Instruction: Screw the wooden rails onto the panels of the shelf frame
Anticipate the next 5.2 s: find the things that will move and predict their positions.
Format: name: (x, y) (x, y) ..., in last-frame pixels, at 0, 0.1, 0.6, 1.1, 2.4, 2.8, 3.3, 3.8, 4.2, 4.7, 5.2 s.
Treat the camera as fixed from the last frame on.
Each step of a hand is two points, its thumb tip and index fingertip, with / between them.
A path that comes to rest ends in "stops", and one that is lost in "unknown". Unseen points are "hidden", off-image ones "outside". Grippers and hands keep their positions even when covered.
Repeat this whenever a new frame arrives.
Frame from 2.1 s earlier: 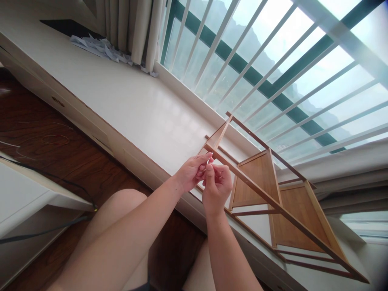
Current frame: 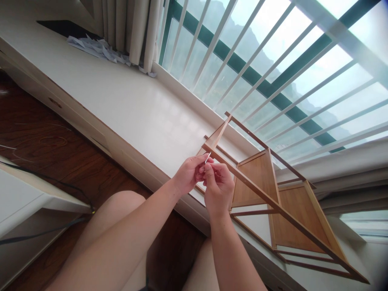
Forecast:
left hand: (208, 154)/(212, 164) (207, 156)/(214, 163) (207, 158)/(212, 163) (207, 154)/(212, 162) (207, 158)/(201, 168) (206, 157)/(199, 168) (208, 156)/(198, 168) (207, 154)/(202, 165) (208, 153)/(200, 167) (207, 153)/(199, 168) (207, 153)/(198, 170)
right hand: (208, 168)/(207, 170) (209, 167)/(207, 170) (208, 166)/(205, 171) (207, 164)/(204, 170) (207, 166)/(205, 161) (206, 163)/(204, 161) (207, 161)/(206, 164) (206, 160)/(201, 174) (207, 163)/(199, 176) (206, 159)/(198, 172) (207, 160)/(199, 172)

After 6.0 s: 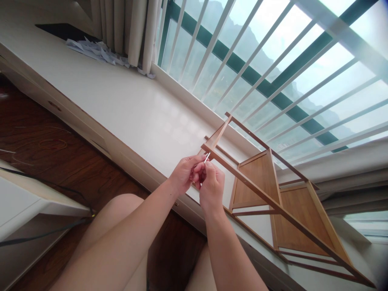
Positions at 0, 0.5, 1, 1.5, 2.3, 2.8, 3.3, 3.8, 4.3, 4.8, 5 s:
left hand: (205, 156)/(197, 172) (204, 156)/(197, 170) (198, 155)/(201, 163) (200, 156)/(196, 169) (199, 156)/(196, 170) (199, 154)/(206, 163) (198, 153)/(207, 160) (196, 152)/(204, 159) (198, 155)/(198, 166) stops
right hand: (208, 162)/(197, 173) (208, 162)/(196, 172) (206, 163)/(196, 172) (210, 162)/(196, 170) (208, 162)/(197, 164) (207, 161)/(197, 162) (208, 162)/(198, 162) (206, 161)/(200, 162) (209, 161)/(197, 169) (207, 157)/(206, 174) (205, 157)/(207, 172)

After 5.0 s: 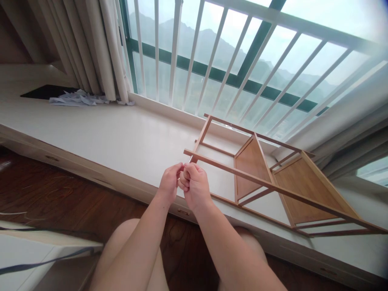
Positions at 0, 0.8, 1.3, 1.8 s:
right hand: (185, 165)/(192, 177) (187, 162)/(184, 173) (186, 163)/(184, 178) (189, 167)/(191, 185)

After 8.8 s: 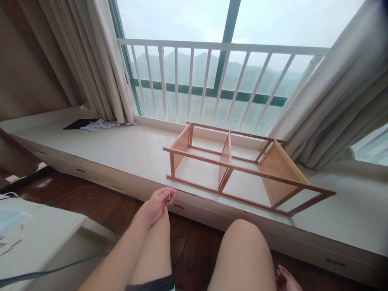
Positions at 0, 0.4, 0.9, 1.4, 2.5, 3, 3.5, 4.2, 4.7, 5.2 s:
small metal hex key: (170, 196) (193, 207) (218, 219) hidden hidden hidden hidden hidden hidden hidden
left hand: (171, 190)/(174, 193) (209, 218)/(208, 224) (197, 195)/(196, 195) (178, 173)/(171, 167) (178, 171)/(175, 172) (178, 170)/(175, 172) (177, 173)/(173, 169) (153, 216)/(157, 215) (49, 238)/(54, 232) (9, 255)/(18, 249)
right hand: (279, 257)/(277, 257) (206, 227)/(204, 221) (220, 215)/(219, 216) unknown

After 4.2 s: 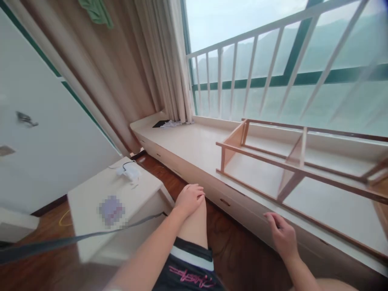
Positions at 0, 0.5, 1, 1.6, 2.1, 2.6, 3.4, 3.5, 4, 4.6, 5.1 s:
left hand: (203, 195)/(206, 196) (149, 186)/(150, 184) (135, 189)/(137, 188) (136, 182)/(138, 183) (179, 182)/(182, 182) (254, 225)/(251, 225) outside outside outside outside outside
right hand: (268, 216)/(265, 217) (246, 209)/(246, 212) (242, 212)/(243, 216) (253, 224)/(255, 229) (251, 228)/(252, 236) (264, 242)/(259, 228) outside outside outside outside outside

